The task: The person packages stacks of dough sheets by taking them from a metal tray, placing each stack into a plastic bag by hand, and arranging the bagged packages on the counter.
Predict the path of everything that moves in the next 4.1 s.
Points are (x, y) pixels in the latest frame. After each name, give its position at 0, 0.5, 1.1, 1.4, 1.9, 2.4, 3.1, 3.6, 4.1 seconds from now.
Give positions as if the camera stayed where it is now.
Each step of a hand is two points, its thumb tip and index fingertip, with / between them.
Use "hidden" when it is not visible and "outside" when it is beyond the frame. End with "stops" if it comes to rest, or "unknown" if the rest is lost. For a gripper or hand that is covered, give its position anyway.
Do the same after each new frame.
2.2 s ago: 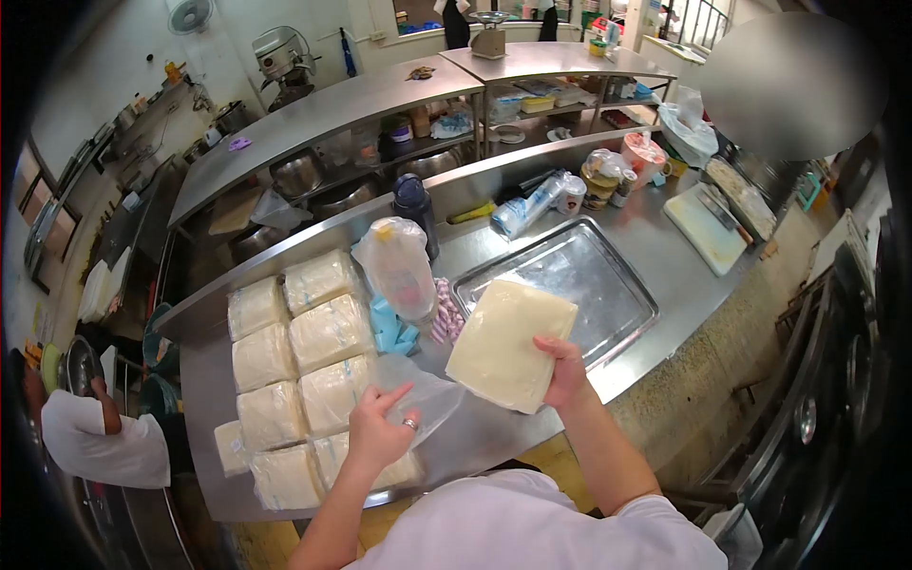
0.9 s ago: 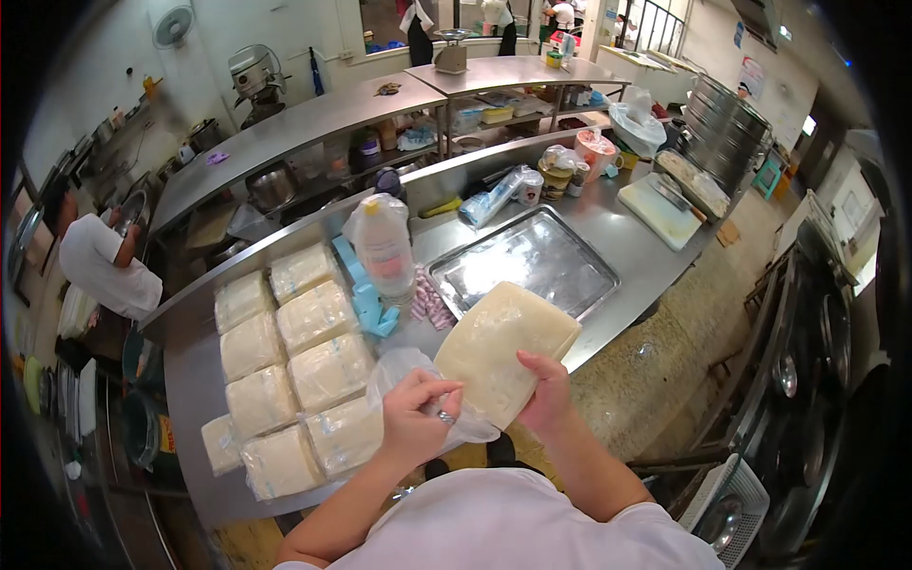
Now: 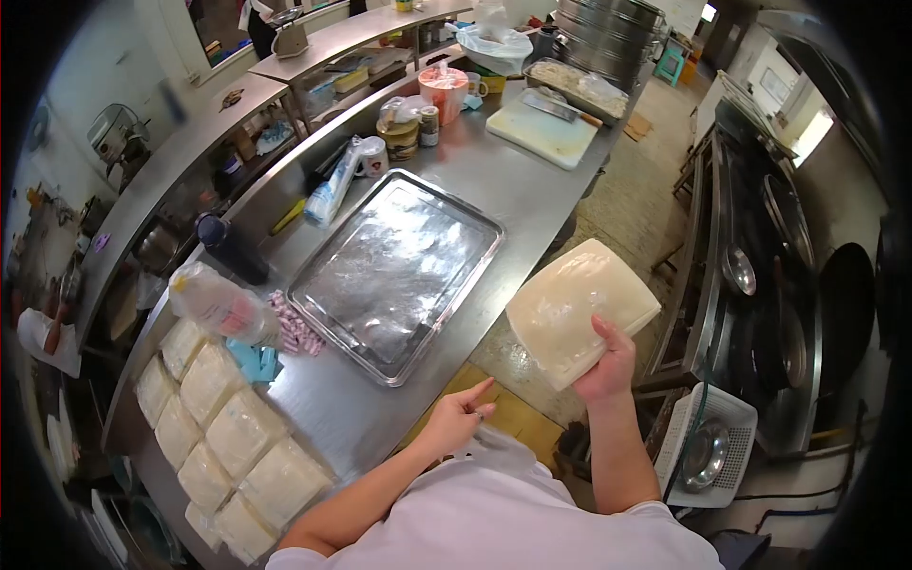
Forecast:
stack of pale dough sheets: (581, 312) (519, 333) (331, 477) (332, 427) (339, 407) (352, 398) (332, 413) (328, 422) (351, 401)
clear plastic bag: (496, 450) (418, 439) (272, 412) (252, 410) (282, 405) (298, 404) (275, 419) (288, 427) (323, 409)
left hand: (493, 407)/(491, 401) (407, 423)/(407, 418) (279, 424)/(277, 409) (282, 458)/(270, 439) (298, 449)/(294, 448) (320, 443)/(314, 444) (303, 424)/(298, 416) (346, 448)/(342, 442) (330, 452)/(330, 455)
right hand: (598, 318)/(581, 294) (565, 335)/(532, 309) (336, 483)/(317, 457) (328, 430)/(316, 412) (337, 414)/(327, 393) (352, 404)/(352, 380) (335, 443)/(326, 429) (347, 422)/(325, 426) (344, 402)/(338, 385)

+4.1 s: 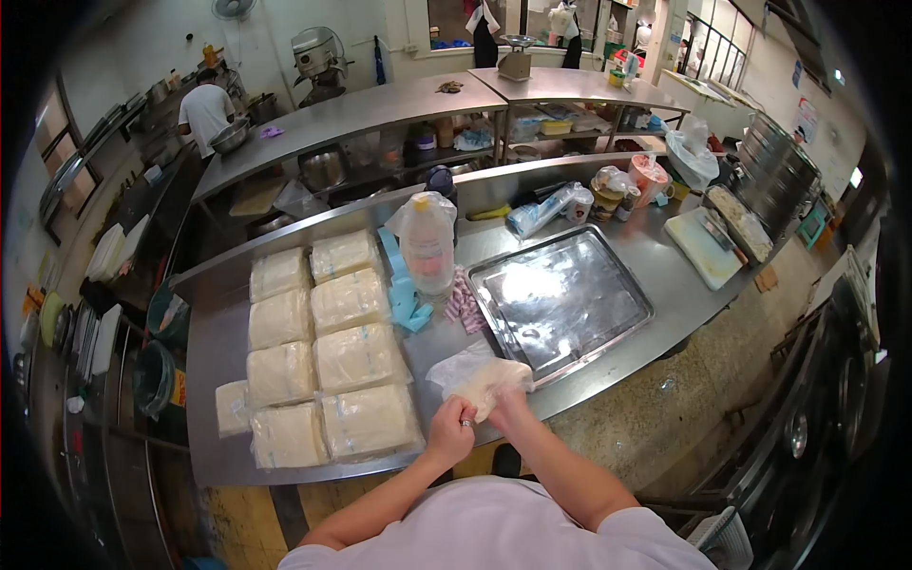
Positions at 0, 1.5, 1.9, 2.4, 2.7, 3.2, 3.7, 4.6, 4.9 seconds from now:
stack of pale dough sheets: (489, 383) (453, 389) (457, 391) (476, 400) (487, 398) (456, 369) (453, 373) (463, 400) (456, 397)
clear plastic bag: (476, 375) (449, 383) (455, 388) (483, 405) (487, 405) (446, 382) (453, 385) (467, 396) (457, 394)
left hand: (472, 410)/(470, 412) (509, 397)/(507, 392) (527, 411)/(527, 406) (459, 364)/(460, 376) (447, 376)/(449, 388) (421, 399)/(421, 412) (450, 435)/(445, 425) (504, 445)/(484, 422) (493, 438)/(472, 402)
right hand: (487, 380)/(488, 365) (462, 394)/(457, 393) (469, 396)/(464, 394) (488, 426)/(485, 412) (504, 409)/(489, 383) (449, 407)/(451, 366) (495, 426)/(485, 409) (497, 413)/(492, 402) (477, 404)/(487, 390)

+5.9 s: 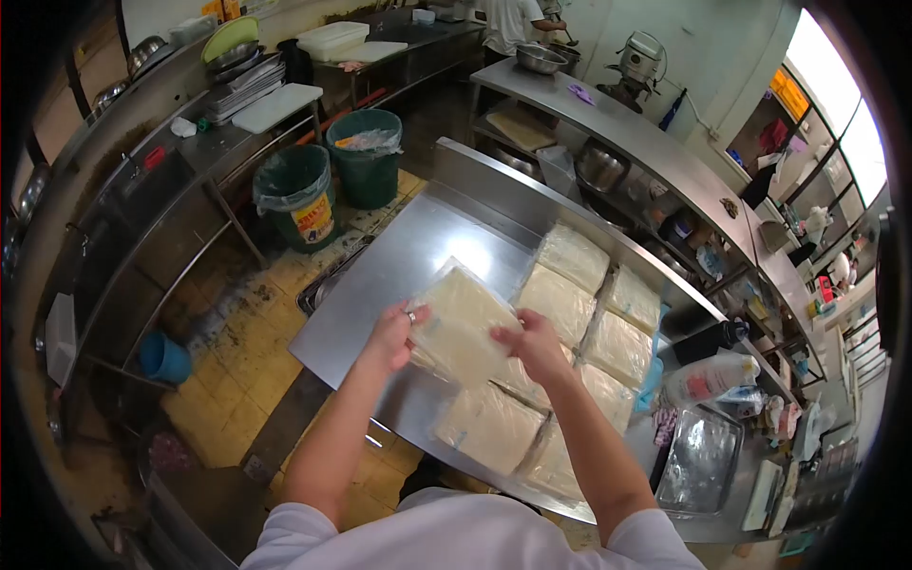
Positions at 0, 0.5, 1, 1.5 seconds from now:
stack of pale dough sheets: (460, 326) (427, 329) (446, 327) (521, 366)
clear plastic bag: (460, 323) (426, 328) (447, 327) (521, 366)
left hand: (426, 305)/(435, 298) (403, 324)/(400, 318) (423, 341)/(420, 338) (597, 422)/(600, 416)
right hand: (493, 332)/(498, 321) (459, 339)/(464, 323) (582, 399)/(587, 389) (663, 510)/(661, 517)

